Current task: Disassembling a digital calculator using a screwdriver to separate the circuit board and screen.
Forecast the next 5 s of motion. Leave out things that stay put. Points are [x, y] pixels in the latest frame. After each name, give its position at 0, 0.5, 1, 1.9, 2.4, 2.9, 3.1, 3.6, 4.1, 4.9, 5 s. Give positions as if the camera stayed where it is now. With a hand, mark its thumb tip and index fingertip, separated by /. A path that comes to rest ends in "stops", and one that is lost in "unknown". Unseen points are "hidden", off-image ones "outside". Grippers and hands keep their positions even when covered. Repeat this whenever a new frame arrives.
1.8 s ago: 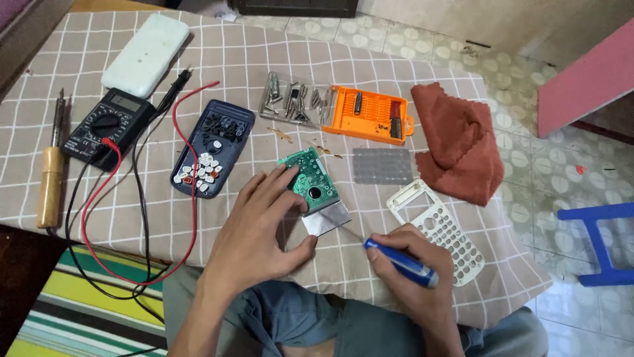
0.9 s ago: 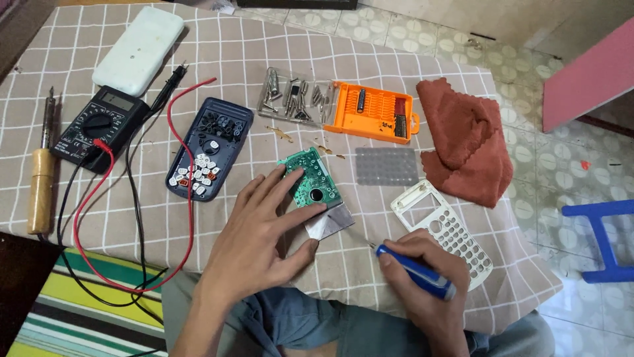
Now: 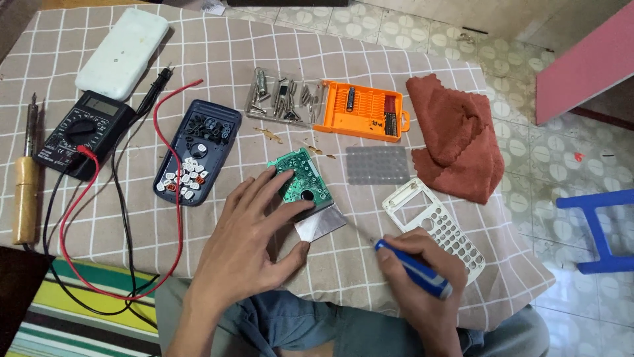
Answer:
blue-handled screwdriver: [404, 263] [423, 258] [400, 274] [393, 274] [392, 270] [393, 269] [392, 276] [391, 277] [396, 268] [393, 278] [398, 266]
left hand: [304, 249]/[310, 206] [297, 252]/[301, 200] [315, 245]/[300, 198] [314, 250]/[300, 198] [297, 240]/[300, 197] [302, 245]/[300, 197] [301, 244]/[299, 197] [301, 247]/[300, 199] [303, 253]/[300, 201] [300, 254]/[298, 205] [301, 254]/[298, 207]
right hand: [380, 259]/[384, 245] [406, 259]/[415, 241] [379, 278]/[386, 257] [369, 280]/[373, 252] [368, 272]/[371, 253] [372, 272]/[373, 251] [370, 279]/[371, 258] [370, 284]/[372, 256] [372, 271]/[376, 249] [370, 284]/[370, 266] [376, 270]/[379, 249]

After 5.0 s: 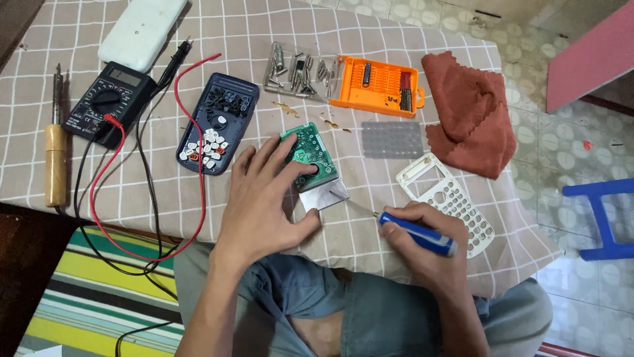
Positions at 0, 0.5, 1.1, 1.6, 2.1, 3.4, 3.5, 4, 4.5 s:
blue-handled screwdriver: [406, 229] [405, 232] [406, 233] [407, 234] [410, 228] [400, 241] [410, 228] stops
right hand: [385, 233]/[388, 214] [381, 235]/[381, 220] [382, 238]/[382, 221] [386, 238]/[384, 224] [387, 231]/[387, 220] [379, 246]/[376, 227] [388, 231]/[386, 209] stops

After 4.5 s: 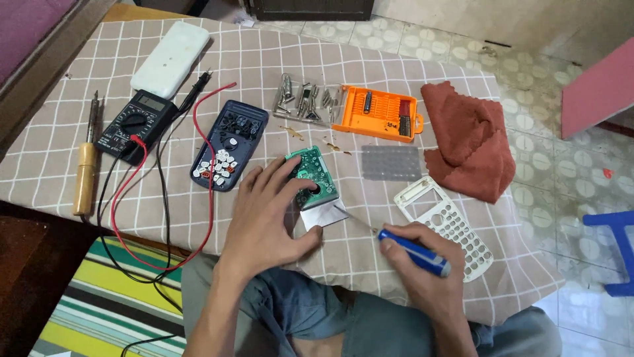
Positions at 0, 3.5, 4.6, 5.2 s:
blue-handled screwdriver: [405, 248] [443, 253] [403, 256] [401, 256]
left hand: [318, 234]/[312, 190] [351, 291]/[361, 304] [317, 230]/[313, 207] [319, 229]/[314, 203]
right hand: [385, 247]/[384, 231] [441, 253]/[432, 228] [384, 254]/[384, 238] [383, 252]/[381, 237]

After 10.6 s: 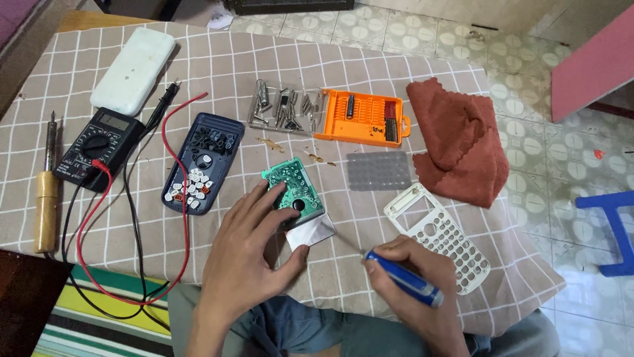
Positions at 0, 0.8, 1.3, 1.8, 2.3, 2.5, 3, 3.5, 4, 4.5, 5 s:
blue-handled screwdriver: [393, 272] [389, 280] [386, 287] [387, 279] [391, 278] [392, 283] [393, 277] [393, 279] [388, 284] [396, 270] [393, 273]
right hand: [366, 270]/[374, 261] [364, 274]/[373, 266] [359, 284]/[368, 274] [357, 279]/[367, 268] [363, 281]/[370, 271] [365, 283]/[373, 273] [365, 279]/[372, 269] [365, 280]/[374, 268] [361, 278]/[371, 267] [369, 266]/[379, 256] [367, 270]/[378, 261]

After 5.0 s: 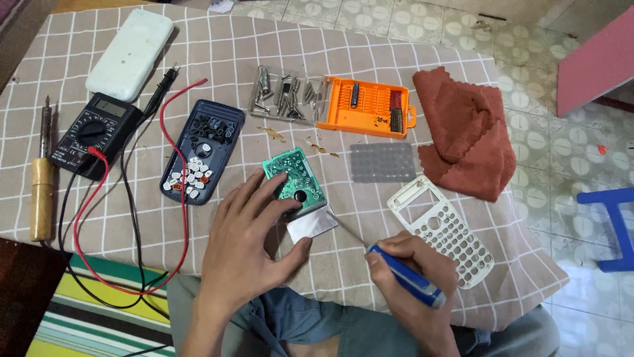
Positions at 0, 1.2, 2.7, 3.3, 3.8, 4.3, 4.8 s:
blue-handled screwdriver: [396, 268] [397, 277] [397, 272] [397, 273] [398, 271] [397, 278] [393, 282]
right hand: [369, 264]/[381, 255] [369, 272]/[379, 265] [371, 269]/[378, 261] [368, 271]/[378, 262] [367, 271]/[375, 264] [365, 274]/[374, 271] [366, 278]/[374, 268]

